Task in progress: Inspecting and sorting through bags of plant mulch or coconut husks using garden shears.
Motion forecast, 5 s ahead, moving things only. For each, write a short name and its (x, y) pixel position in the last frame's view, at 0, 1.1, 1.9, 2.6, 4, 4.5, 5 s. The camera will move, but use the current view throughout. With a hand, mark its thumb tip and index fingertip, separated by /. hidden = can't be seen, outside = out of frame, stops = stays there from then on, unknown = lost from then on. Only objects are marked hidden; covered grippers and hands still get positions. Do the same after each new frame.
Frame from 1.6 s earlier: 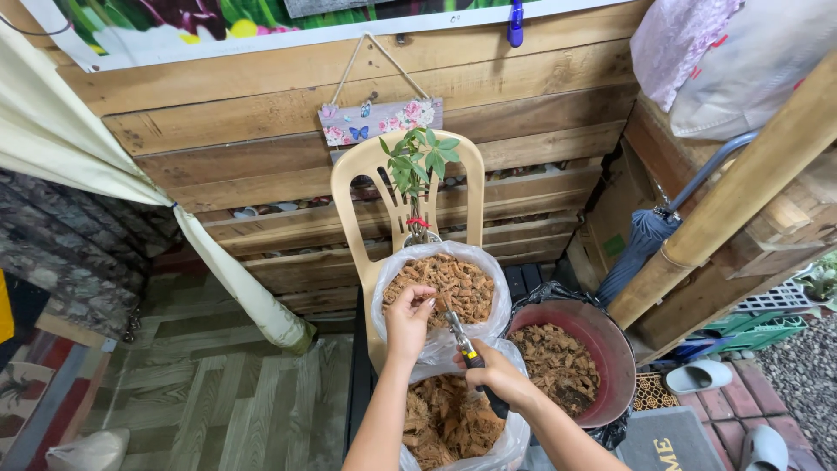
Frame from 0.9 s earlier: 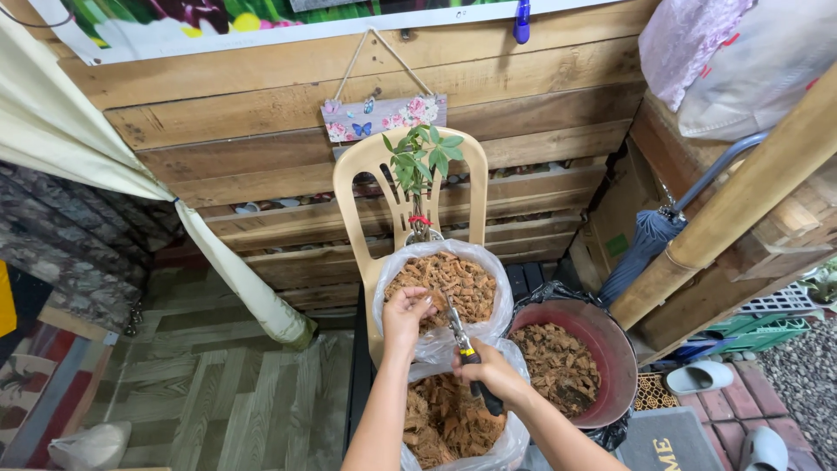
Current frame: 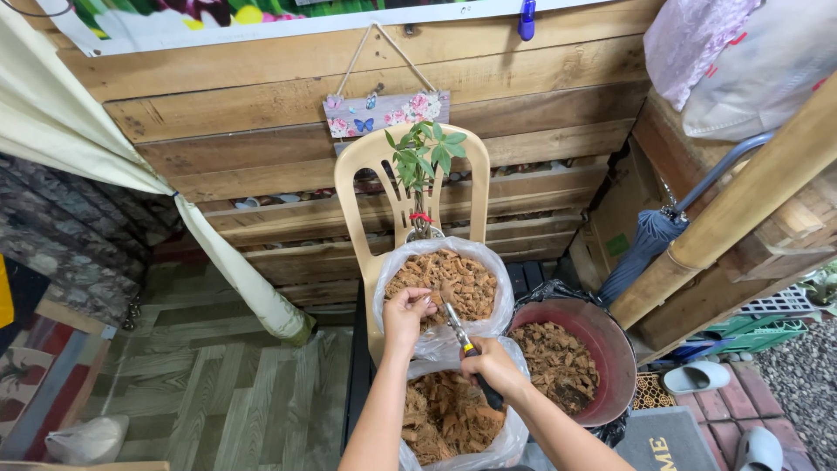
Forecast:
black and yellow garden shears: (467, 345) (462, 348) (492, 337) (485, 336) (478, 343) (476, 333) (471, 332)
left hand: (426, 299)/(429, 292) (422, 298)/(424, 293) (433, 342)/(437, 337) (446, 421)/(446, 416) (434, 291)/(441, 279) (421, 279)/(425, 277) (431, 279)/(433, 281)
right hand: (465, 369)/(464, 361) (462, 367)/(453, 358) (491, 355)/(479, 348) (486, 356)/(472, 345) (483, 366)/(462, 349) (480, 355)/(463, 341) (471, 353)/(462, 336)

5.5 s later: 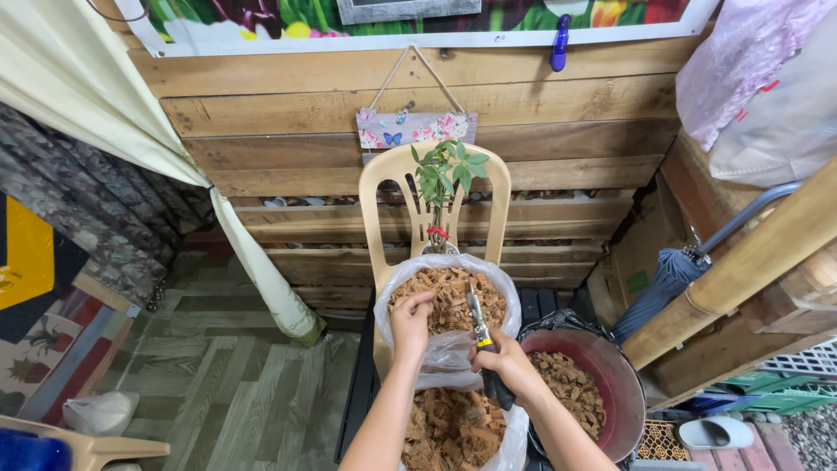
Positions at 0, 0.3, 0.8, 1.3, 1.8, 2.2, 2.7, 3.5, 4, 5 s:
black and yellow garden shears: (483, 340) (475, 350) (472, 356) (471, 359) (468, 357) (468, 359) (471, 354) (471, 351) (466, 350) (464, 353)
left hand: (426, 304)/(432, 296) (444, 299)/(442, 298) (447, 308)/(445, 308) (442, 307)/(442, 310) (443, 308)/(441, 313) (442, 310)/(441, 316) (431, 306)/(436, 295) (440, 313)/(441, 306) stops
right hand: (476, 361)/(470, 339) (469, 372)/(464, 346) (469, 374)/(464, 371) (464, 378)/(462, 373) (464, 376)/(461, 369) (463, 376)/(463, 376) (467, 370)/(462, 364) (465, 368)/(463, 368) (459, 367)/(457, 362) (454, 369)/(458, 370)

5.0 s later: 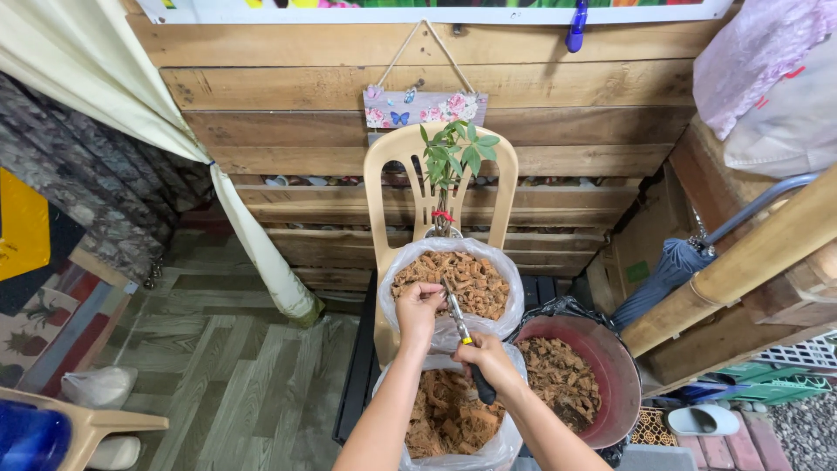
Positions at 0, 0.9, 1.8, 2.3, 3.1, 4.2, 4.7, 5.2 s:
black and yellow garden shears: (466, 338) (488, 337) (486, 341) (484, 336) (486, 342) (474, 332) (479, 340) (480, 332)
brown coconut husk piece: hidden hidden hidden hidden (439, 329) (447, 295) stops
left hand: (443, 291)/(441, 288) (428, 356)/(432, 360) (420, 381)/(432, 371) (429, 400)/(434, 395) (433, 333)/(439, 327) (451, 301)/(447, 288) (443, 287)/(446, 286) (449, 289)/(450, 292)
right hand: (456, 353)/(459, 354) (496, 356)/(470, 346) (490, 353)/(466, 352) (490, 347)/(465, 348) (495, 372)/(461, 346) (470, 353)/(460, 347) (479, 363)/(465, 344) (477, 351)/(473, 347)

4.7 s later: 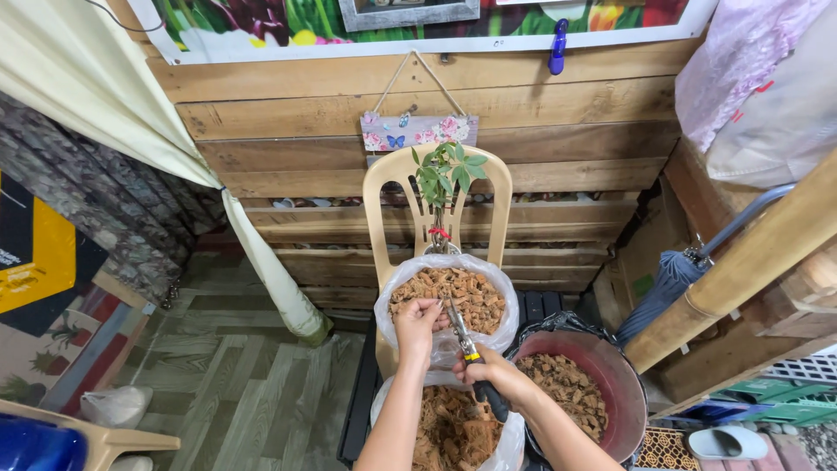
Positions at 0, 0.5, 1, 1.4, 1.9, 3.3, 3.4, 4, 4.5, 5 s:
black and yellow garden shears: (471, 353) (471, 346) (476, 345) (482, 339) (482, 344) (482, 345) (478, 346) (484, 346) (473, 354) (474, 348)
long coconut husk strip: hidden hidden hidden hidden hidden hidden hidden (431, 368) (438, 292) (442, 304)
left hand: (437, 303)/(439, 302) (443, 305)/(444, 308) (439, 305)/(429, 289) (423, 348)/(434, 336) (447, 454)/(448, 390) (403, 411)/(405, 400) (415, 401)/(419, 395) (412, 365)/(410, 365) (425, 294)/(423, 289) (443, 313)/(444, 296)
right hand: (470, 376)/(458, 358) (468, 364)/(465, 361) (478, 348)/(460, 360) (487, 347)/(466, 349) (488, 354)/(465, 354) (485, 358)/(465, 356) (482, 357)/(460, 356) (497, 373)/(462, 346) (474, 369)/(457, 360) (467, 361)/(463, 364)

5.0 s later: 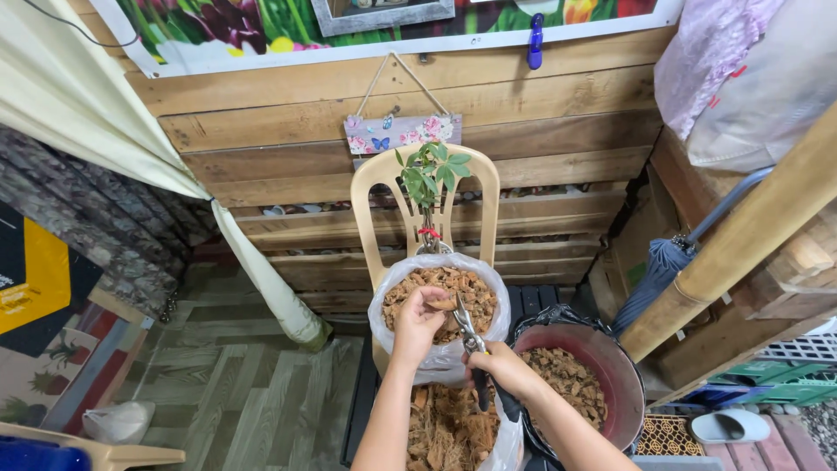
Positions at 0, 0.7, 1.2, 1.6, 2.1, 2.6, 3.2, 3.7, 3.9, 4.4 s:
long coconut husk strip: (442, 304) (435, 314) (441, 311) (441, 314) (438, 315) stops
left hand: (443, 312)/(443, 295) (438, 314)/(433, 305) (435, 313)/(431, 302) (435, 314)/(434, 301) (435, 315)/(434, 303) (420, 308)/(422, 308) (431, 311)/(433, 312) (426, 315)/(428, 316) (420, 312)/(421, 311) (427, 316)/(428, 315)

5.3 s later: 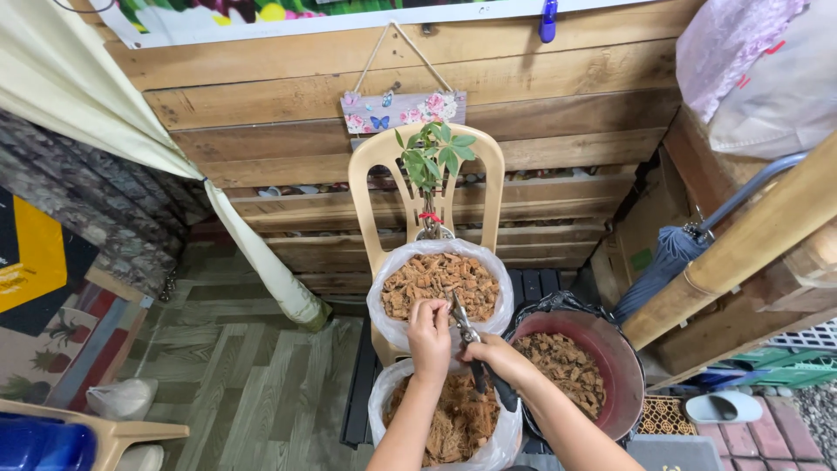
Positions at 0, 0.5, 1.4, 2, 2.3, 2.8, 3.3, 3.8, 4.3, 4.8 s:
black and yellow garden shears: (471, 339) (468, 342) (506, 324) (471, 340) (468, 337) (468, 339) (468, 335) (466, 337) stops
left hand: (443, 305)/(442, 306) (439, 302)/(437, 304) (448, 320)/(444, 314) (428, 294)/(434, 290) (429, 298)/(436, 293) (425, 295)/(432, 289) (436, 294)/(434, 292) (432, 297)/(430, 294) stops
right hand: (468, 351)/(463, 354) (470, 354)/(462, 352) (506, 351)/(483, 321) (467, 363)/(461, 347) (462, 355)/(460, 346) (459, 353)/(455, 345) (461, 350)/(462, 354) (461, 350)/(465, 355) (453, 355)/(454, 348) (456, 353)/(454, 351)

